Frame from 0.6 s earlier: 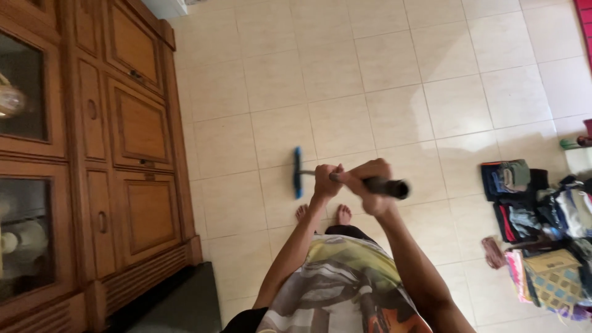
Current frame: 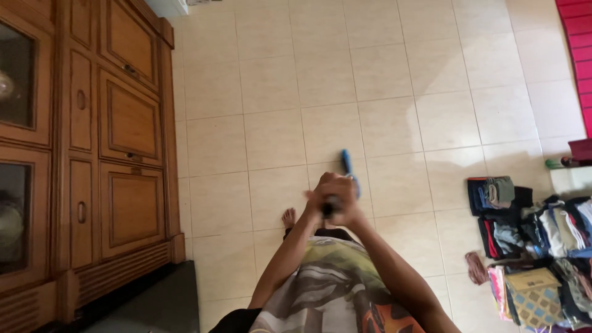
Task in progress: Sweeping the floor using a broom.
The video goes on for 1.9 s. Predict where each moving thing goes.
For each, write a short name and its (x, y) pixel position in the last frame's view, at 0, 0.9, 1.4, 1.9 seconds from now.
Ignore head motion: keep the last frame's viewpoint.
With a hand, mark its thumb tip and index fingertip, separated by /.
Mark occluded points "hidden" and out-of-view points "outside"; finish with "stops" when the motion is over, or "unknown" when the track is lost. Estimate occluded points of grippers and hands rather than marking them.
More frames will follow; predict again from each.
broom with blue bristles and dark handle: (344, 180) (341, 184) (366, 195) (314, 201)
left hand: (340, 180)/(346, 183) (341, 185)/(344, 189) (361, 195)/(356, 194) (314, 190)/(309, 200)
right hand: (317, 204)/(324, 195) (332, 212)/(346, 221) (335, 224)/(340, 221) (356, 192)/(361, 213)

